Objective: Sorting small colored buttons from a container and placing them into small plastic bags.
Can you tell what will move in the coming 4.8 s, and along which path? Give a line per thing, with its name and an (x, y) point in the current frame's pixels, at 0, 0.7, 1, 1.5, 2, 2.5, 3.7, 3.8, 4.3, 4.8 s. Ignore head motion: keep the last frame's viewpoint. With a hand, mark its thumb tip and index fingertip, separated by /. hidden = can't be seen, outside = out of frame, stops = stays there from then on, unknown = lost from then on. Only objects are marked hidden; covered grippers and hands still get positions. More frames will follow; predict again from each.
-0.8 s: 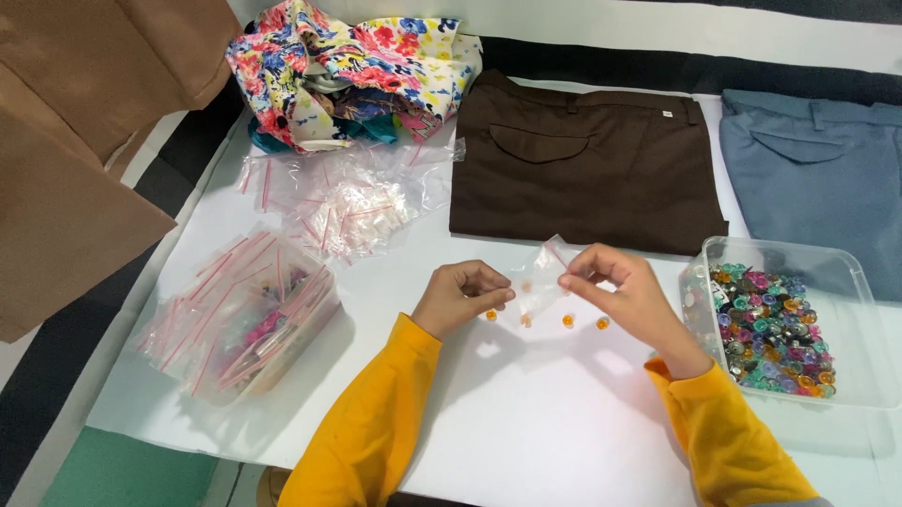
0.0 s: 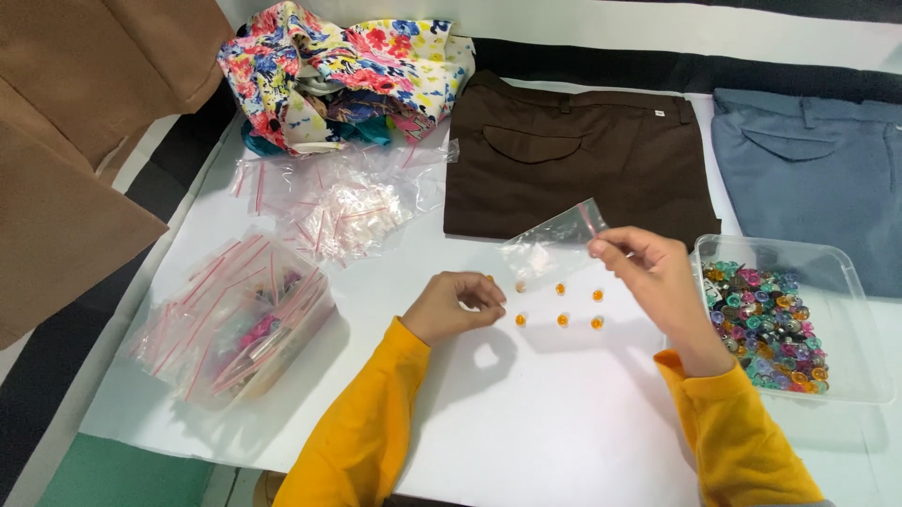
small clear zip bag: (552, 245) (521, 275) (516, 283) (442, 278) (428, 275) (489, 315) (452, 275) (453, 278) (507, 322) (502, 317)
left hand: (502, 315)/(505, 301) (530, 314)/(511, 252) (527, 311)/(518, 265) (445, 260)/(431, 222) (435, 259)/(440, 224) (497, 341)/(521, 290) (471, 273)/(454, 235) (473, 274)/(458, 236) (517, 342)/(527, 278) (498, 319)/(526, 287)
right hand: (596, 245)/(590, 242) (524, 297)/(514, 291) (517, 307)/(509, 294) (484, 320)/(467, 284) (467, 339)/(452, 323) (510, 305)/(494, 289) (498, 330)/(477, 307) (502, 337)/(479, 314) (523, 301)/(521, 290) (528, 300)/(519, 284)

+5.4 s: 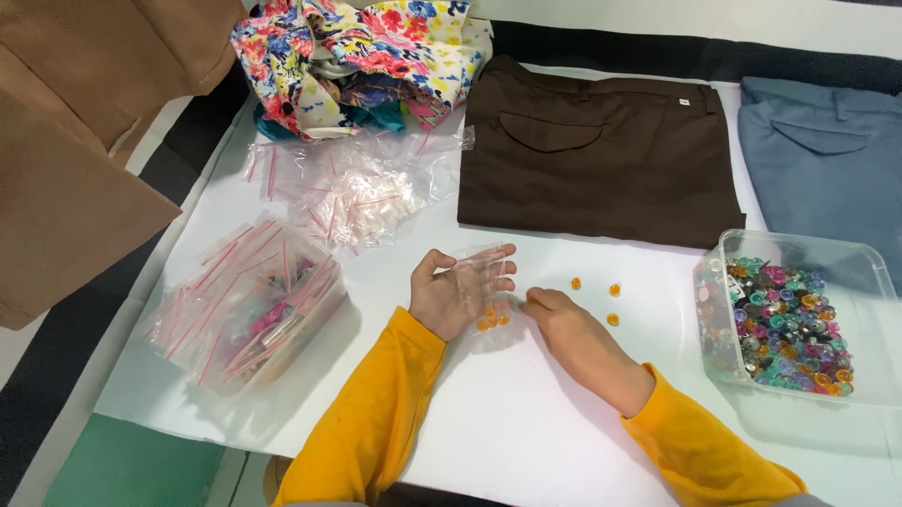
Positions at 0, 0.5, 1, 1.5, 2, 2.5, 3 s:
small clear zip bag: (486, 293) (514, 318) (524, 341) (489, 275) (550, 286) (581, 339) (570, 318)
left hand: (451, 262)/(512, 249) (496, 281)/(554, 287) (517, 310)/(567, 321) (456, 240)/(510, 234) (532, 243)/(579, 251) (591, 310)/(621, 322) (557, 279)/(607, 291)
right hand: (538, 325)/(522, 312) (572, 302)/(559, 289) (554, 325)/(547, 312) (581, 333)/(555, 303) (585, 340)/(572, 332) (624, 327)/(616, 314) (640, 305)/(624, 276)

